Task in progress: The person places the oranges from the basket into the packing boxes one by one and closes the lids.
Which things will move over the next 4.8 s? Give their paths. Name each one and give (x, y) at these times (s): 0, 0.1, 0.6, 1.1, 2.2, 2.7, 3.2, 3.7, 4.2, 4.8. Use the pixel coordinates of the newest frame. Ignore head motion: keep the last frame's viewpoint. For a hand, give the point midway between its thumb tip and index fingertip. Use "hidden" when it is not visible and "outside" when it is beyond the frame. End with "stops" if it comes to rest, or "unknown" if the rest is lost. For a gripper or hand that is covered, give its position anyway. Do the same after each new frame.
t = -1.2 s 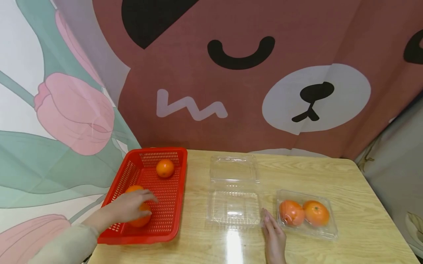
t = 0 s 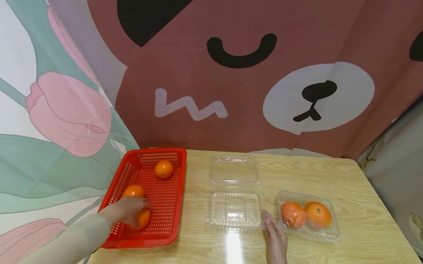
orange: (139, 217) (139, 217) (141, 214) (146, 204) (191, 205) (218, 204) (234, 200) (244, 200) (251, 203) (252, 203)
left hand: (145, 219) (145, 219) (147, 215) (153, 204) (196, 208) (223, 207) (239, 203) (251, 204) (257, 205) (259, 205)

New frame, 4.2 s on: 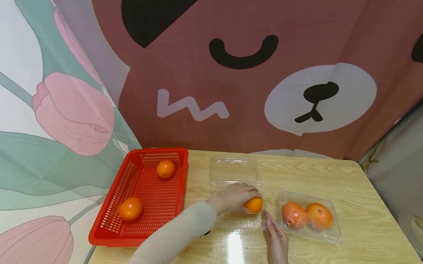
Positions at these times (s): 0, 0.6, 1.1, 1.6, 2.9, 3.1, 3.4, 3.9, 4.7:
left hand: (259, 206) (260, 205) (260, 205) (255, 195) (185, 158) (180, 158) (174, 159) (170, 162) (171, 168)

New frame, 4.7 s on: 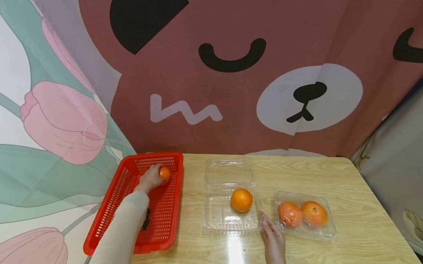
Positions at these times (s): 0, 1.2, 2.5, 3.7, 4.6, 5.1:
orange: (163, 174) (161, 168) (205, 187) (247, 218) (252, 219) (250, 216)
left hand: (167, 172) (166, 168) (211, 190) (253, 220) (259, 221) (255, 219)

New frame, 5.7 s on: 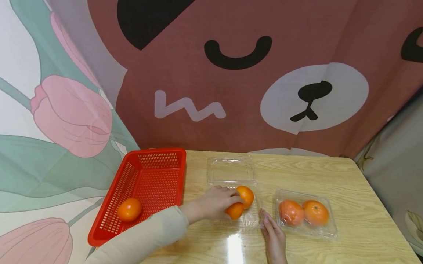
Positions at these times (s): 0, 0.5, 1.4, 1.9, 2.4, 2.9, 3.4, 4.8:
orange: (234, 209) (225, 203) (221, 199) stops
left hand: (240, 211) (232, 206) (226, 202) (227, 201) (222, 203) (200, 191) (173, 185) (142, 208)

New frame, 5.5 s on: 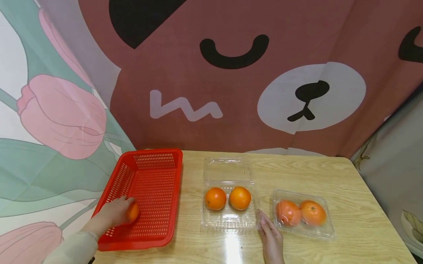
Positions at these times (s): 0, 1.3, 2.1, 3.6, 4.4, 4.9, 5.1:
orange: (129, 211) (155, 195) (194, 192) (231, 215) stops
left hand: (136, 211) (162, 195) (200, 194) (235, 217) (236, 216) (240, 193) (235, 182)

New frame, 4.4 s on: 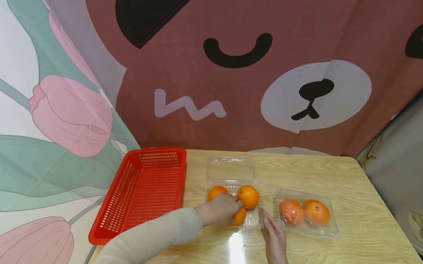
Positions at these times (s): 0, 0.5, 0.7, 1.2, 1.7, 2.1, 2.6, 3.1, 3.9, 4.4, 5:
clear plastic clamshell box: (232, 193) (232, 193) (232, 193) (232, 193) (232, 193) (232, 192) (233, 190) (233, 188) (234, 200) (233, 201) (233, 204)
left hand: (239, 214) (243, 192) (239, 180) (228, 165) (218, 166) (213, 167) (214, 159) (212, 155) (213, 178) (214, 199) (217, 212)

